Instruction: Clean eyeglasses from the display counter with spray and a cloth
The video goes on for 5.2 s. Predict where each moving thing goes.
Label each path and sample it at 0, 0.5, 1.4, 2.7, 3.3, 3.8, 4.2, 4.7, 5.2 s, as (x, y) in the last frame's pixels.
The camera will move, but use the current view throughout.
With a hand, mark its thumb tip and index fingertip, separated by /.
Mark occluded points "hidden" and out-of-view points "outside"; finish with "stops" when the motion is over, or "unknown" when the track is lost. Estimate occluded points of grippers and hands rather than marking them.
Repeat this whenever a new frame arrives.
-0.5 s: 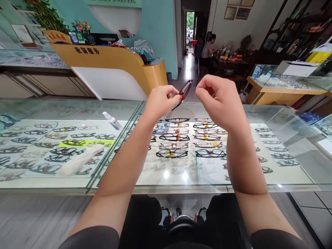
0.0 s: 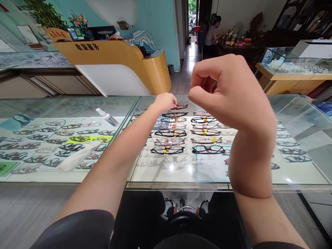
black eyeglasses with red tag on temple: hidden hidden (139, 141) (183, 124) (182, 122) (183, 123) (179, 121) (177, 119) (176, 118)
right hand: (191, 89)/(204, 101) (202, 76)/(204, 89) (184, 125)/(182, 125) (185, 125)/(188, 122) (181, 128)/(186, 126) (183, 127)/(187, 127) (191, 119)/(192, 120) (204, 113)/(205, 108) (184, 127)/(181, 124)

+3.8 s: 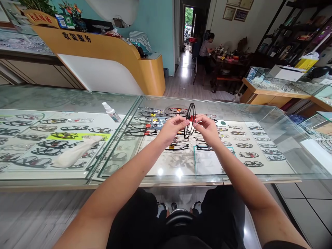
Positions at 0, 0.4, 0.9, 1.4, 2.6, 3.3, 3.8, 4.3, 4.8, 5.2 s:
black eyeglasses with red tag on temple: (190, 121) (187, 120) (186, 118) (184, 117) (197, 120) (196, 123) (194, 124) (199, 120) (200, 120) (202, 118)
small spray bottle: (112, 113) (112, 113) (112, 113) (112, 113) (112, 113) (112, 113) (112, 113) (111, 113) (111, 113) (116, 101)
left hand: (191, 121)/(186, 124) (190, 118)/(182, 124) (188, 118)/(181, 123) (186, 115)/(182, 120) (187, 117)/(187, 118) (184, 119)/(186, 121) (185, 120)/(185, 122) (113, 100)/(114, 99) (119, 114)/(110, 109) (124, 100)/(118, 96)
right hand: (192, 124)/(194, 125) (199, 118)/(199, 119) (211, 113)/(211, 109) (192, 125)/(189, 122) (192, 123)/(187, 122) (191, 130)/(184, 128) (191, 130)/(184, 129) (195, 123)/(191, 124) (196, 122)/(193, 122) (201, 119)/(193, 121)

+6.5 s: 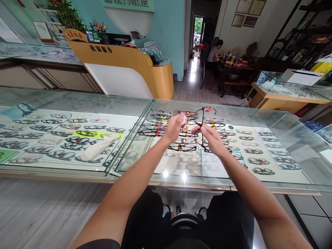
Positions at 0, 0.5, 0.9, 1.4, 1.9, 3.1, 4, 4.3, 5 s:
black eyeglasses with red tag on temple: (201, 126) (199, 127) (208, 122) stops
small spray bottle: (183, 121) (184, 122) (184, 124) (186, 124) (139, 104) (123, 115) (125, 114) stops
cream cleaning cloth: (99, 148) (99, 148) (99, 148) (99, 148) (99, 148) (99, 148) (124, 136) (163, 130) (193, 131)
left hand: (183, 113)/(185, 126) (187, 115)/(184, 127) (192, 119)/(186, 129) (193, 120)/(188, 129) (145, 107)/(141, 103) (130, 123)/(129, 119) (116, 124)/(122, 127) (160, 117)/(165, 118) (197, 121)/(197, 119)
right hand: (201, 127)/(192, 133) (200, 128)/(191, 134) (209, 122)/(198, 126) (209, 120)/(199, 125) (210, 120)/(201, 124) (211, 121)/(202, 124) (212, 120)/(203, 123) (213, 120)/(202, 123) (211, 124)/(198, 129)

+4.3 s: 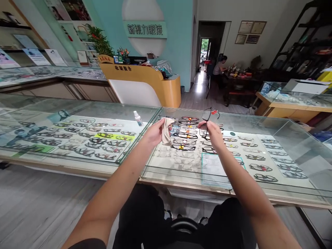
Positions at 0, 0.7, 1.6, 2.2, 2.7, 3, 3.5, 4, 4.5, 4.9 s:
black eyeglasses with red tag on temple: (206, 122) (203, 122) (209, 121) (199, 126) (198, 127) (196, 128) stops
cream cleaning cloth: (167, 131) (191, 132) (194, 131) (192, 123) (194, 122) (192, 123) (191, 125) stops
left hand: (165, 119)/(169, 120) (194, 123)/(196, 122) (194, 122)/(196, 125) (190, 119)/(193, 120) (188, 116)/(190, 122) (193, 121)/(189, 121) (194, 124)/(194, 125) (196, 129)/(192, 126) (190, 119)/(191, 125) (198, 128)/(193, 125)
right hand: (207, 122)/(199, 125) (203, 124)/(194, 129) (210, 120)/(202, 124) (198, 126)/(192, 132) (197, 127)/(190, 134) (196, 129)/(188, 136) (196, 129)/(189, 137) (194, 131)/(188, 139) (195, 130)/(190, 139) (195, 129)/(191, 139)

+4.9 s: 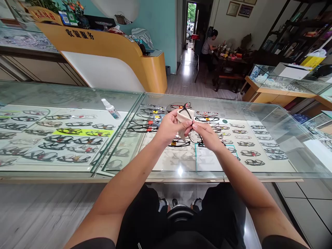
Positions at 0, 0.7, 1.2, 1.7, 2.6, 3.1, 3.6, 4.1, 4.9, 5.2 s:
black eyeglasses with red tag on temple: (191, 122) (191, 123) (192, 124) (192, 124) (190, 132) (185, 113) (187, 112) (191, 112) stops
cream cleaning cloth: (185, 120) (185, 118) (185, 119) (182, 120) (174, 142) (176, 132) (178, 133) (182, 132) stops
left hand: (196, 124)/(188, 118) (194, 121)/(189, 117) (193, 121)/(191, 116) (178, 103)/(186, 108) (182, 131)/(182, 142) (181, 121)/(188, 125) (186, 127)/(191, 123) (192, 127)/(192, 122) (192, 119)/(191, 119) (194, 124)/(192, 117)
right hand: (192, 125)/(186, 136) (192, 125)/(185, 136) (193, 123)/(186, 134) (193, 126)/(184, 135) (197, 136)/(187, 144) (193, 117)/(187, 113) (186, 113)/(183, 117) (191, 112)/(187, 115) stops

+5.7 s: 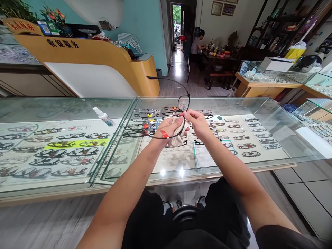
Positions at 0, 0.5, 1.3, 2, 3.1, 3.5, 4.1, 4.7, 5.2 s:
black eyeglasses with red tag on temple: (184, 113) (183, 113) (183, 115) (185, 113) (185, 112) (184, 113) (182, 113) (195, 105) (187, 114)
cream cleaning cloth: (177, 134) (176, 134) (177, 133) (179, 132) (180, 132) (179, 132) (178, 131) (175, 126) (174, 130)
left hand: (185, 118)/(185, 120) (187, 122)/(185, 117) (186, 119)/(186, 120) (191, 127)/(187, 119) (188, 123)/(186, 115) (188, 122)/(185, 117) (188, 121)/(184, 118) (173, 113)/(175, 113) (178, 117)/(178, 121)
right hand: (183, 112)/(183, 119) (182, 113)/(181, 119) (183, 113)/(183, 120) (185, 111)/(183, 116) (184, 111)/(184, 117) (183, 112)/(182, 118) (183, 112)/(182, 118) (196, 103)/(195, 110) (191, 113)/(189, 114)

